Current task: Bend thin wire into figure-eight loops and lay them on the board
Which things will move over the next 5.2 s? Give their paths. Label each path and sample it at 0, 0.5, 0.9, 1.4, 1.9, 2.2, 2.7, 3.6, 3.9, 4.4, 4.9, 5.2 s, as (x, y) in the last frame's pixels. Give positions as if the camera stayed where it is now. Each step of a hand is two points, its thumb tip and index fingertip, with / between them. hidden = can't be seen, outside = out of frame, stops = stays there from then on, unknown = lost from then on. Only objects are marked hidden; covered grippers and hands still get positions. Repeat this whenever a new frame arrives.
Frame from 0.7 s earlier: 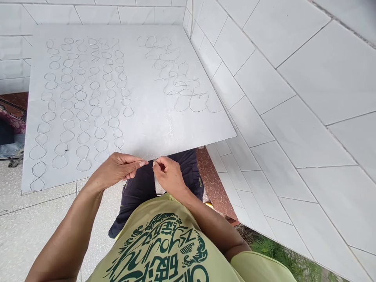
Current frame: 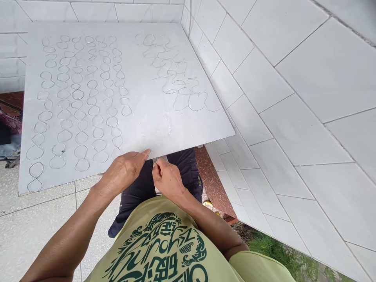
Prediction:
thin bent wire loop: (151, 159) (152, 160) (153, 162) (154, 160) (152, 160) (152, 157) (147, 156) (155, 167) (154, 169) (153, 174) (152, 173) (152, 170)
left hand: (148, 162)/(152, 154) (150, 160)/(154, 154) (151, 161)/(155, 158) (147, 151)/(150, 148) (146, 150)/(148, 146) (142, 151)/(139, 145) (150, 161)/(153, 161) (151, 169)/(153, 169) (153, 172)/(154, 174) (154, 175)/(154, 179) (155, 174)/(155, 177) (154, 172)/(154, 175)
right hand: (155, 166)/(157, 173) (154, 165)/(159, 174) (152, 167)/(157, 176) (170, 160)/(167, 168) (161, 162)/(158, 169) (163, 159)/(158, 164) (154, 166)/(153, 172) (162, 153)/(159, 151) (152, 157)/(150, 159) (149, 161)/(142, 161) (150, 159)/(145, 159) (150, 155)/(152, 162)

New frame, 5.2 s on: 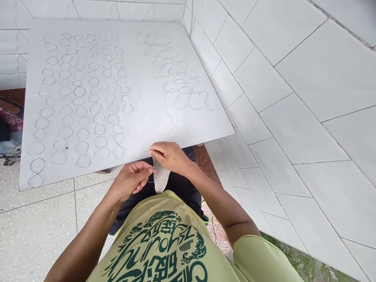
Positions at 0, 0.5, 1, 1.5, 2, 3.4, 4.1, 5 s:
thin bent wire loop: (153, 167) (153, 160) (151, 150) (157, 153) (206, 120) (216, 116) stops
thin figure-eight wire: (118, 145) (118, 145) (118, 145) (118, 145) (118, 145) (118, 145) (118, 156) (133, 175)
left hand: (155, 169)/(156, 172) (148, 158)/(151, 161) (152, 152)/(154, 155) (156, 148)/(157, 149) (166, 136)/(167, 134) (155, 175)/(157, 176) (143, 181)/(144, 185) (130, 170)/(134, 173)
right hand: (151, 152)/(153, 159) (171, 147)/(169, 156) (161, 154)/(159, 161) (168, 152)/(163, 159) (205, 121)/(200, 129) (190, 133)/(188, 138) (131, 169)/(125, 164) (142, 171)/(139, 178)

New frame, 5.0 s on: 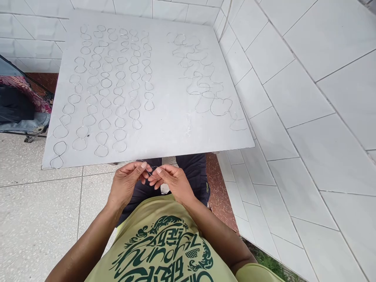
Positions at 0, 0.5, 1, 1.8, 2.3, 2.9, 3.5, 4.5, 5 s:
thin figure-eight wire: (149, 171) (155, 171) (159, 169) (154, 160) (157, 161) (158, 164) (160, 169) (171, 159) (170, 159)
left hand: (146, 165)/(149, 169) (152, 165)/(154, 164) (154, 165)/(157, 163) (154, 160)/(158, 160) (157, 161)/(160, 163) (158, 164)/(162, 166) (155, 158)/(161, 156) (161, 152)/(159, 141) (161, 143)/(163, 146)
right hand: (158, 168)/(153, 175) (160, 164)/(160, 171) (166, 156)/(165, 162) (170, 161)/(169, 164) (174, 168)/(171, 170) (175, 176)/(169, 173) (165, 177)/(166, 179) (172, 171)/(173, 174) (171, 170)/(172, 173)

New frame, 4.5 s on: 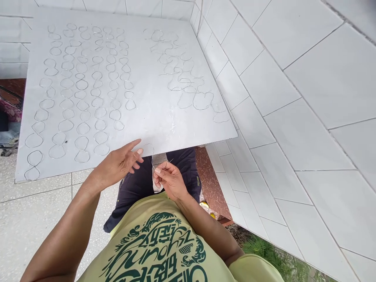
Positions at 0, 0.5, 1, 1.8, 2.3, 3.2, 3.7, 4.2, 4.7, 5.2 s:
thin figure-eight wire: (153, 158) (152, 158) (153, 157) (154, 153) (161, 154) (208, 120) (208, 123) (219, 117) stops
thin figure-eight wire: (130, 100) (130, 100) (130, 100) (130, 100) (130, 100) (130, 100) (130, 100) (130, 100) (131, 105) (146, 120)
left hand: (143, 152)/(143, 141) (141, 143)/(147, 146) (149, 147)/(153, 151) (147, 142)/(149, 143) (160, 148)/(160, 148) (152, 156)/(151, 152) (152, 158)/(151, 155) (155, 175)/(157, 179) (149, 177)/(152, 180) (148, 163)/(151, 162)
right hand: (157, 170)/(159, 173) (156, 169)/(157, 172) (155, 169)/(157, 172) (158, 168)/(160, 172) (165, 160)/(162, 165) (206, 117)/(207, 118) (208, 120)/(208, 120) (156, 118)/(154, 122) (139, 116)/(135, 120) (157, 131)/(154, 132)

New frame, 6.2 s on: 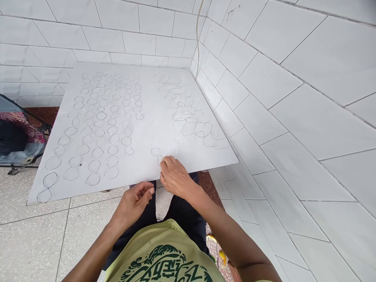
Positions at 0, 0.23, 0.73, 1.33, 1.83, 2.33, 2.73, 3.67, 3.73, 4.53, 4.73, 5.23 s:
thin figure-eight wire: (157, 156) (161, 161) (160, 180) (153, 182) (154, 185) (152, 184) (155, 185) (156, 186) (156, 186) (158, 184) stops
left hand: (153, 190)/(154, 187) (153, 194)/(154, 191) (156, 188)/(157, 184) (155, 190)/(158, 196) (156, 192)/(158, 201) (153, 189)/(155, 198) (154, 191)/(156, 201) (153, 184)/(156, 182) (150, 183)/(156, 181) (148, 179)/(152, 183) (148, 170)/(154, 177) (154, 172)/(158, 175)
right hand: (163, 173)/(161, 171) (168, 180)/(163, 177) (166, 184)/(166, 186) (160, 191)/(158, 193) (164, 181)/(164, 184) (166, 180)/(167, 183) (163, 183)/(163, 194) (166, 185)/(164, 192) (167, 185)/(164, 192) (167, 190)/(163, 196) (169, 189)/(165, 194) (169, 187)/(165, 193)

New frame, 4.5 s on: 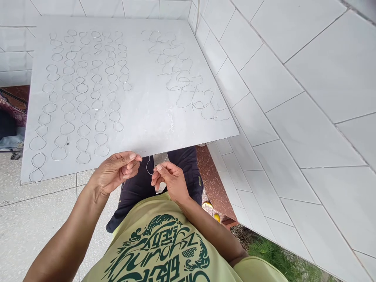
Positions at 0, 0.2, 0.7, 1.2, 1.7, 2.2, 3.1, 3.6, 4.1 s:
thin figure-eight wire: (149, 160) (150, 158) (149, 157) (148, 159) (145, 158) (151, 153) (148, 153) (147, 150) (153, 145)
left hand: (137, 155)/(142, 159) (135, 146)/(144, 153) (143, 147)/(149, 151) (145, 145)/(151, 149) (145, 142)/(151, 147) (138, 138)/(145, 140) (140, 147)/(142, 137) (141, 137)/(141, 134) (139, 138)/(142, 136)
right hand: (159, 166)/(156, 171) (161, 164)/(157, 169) (160, 162)/(157, 168) (160, 165)/(158, 171) (156, 165)/(153, 171) (164, 159)/(160, 166) (161, 160)/(157, 166) (161, 158)/(156, 162) (166, 153)/(161, 157)

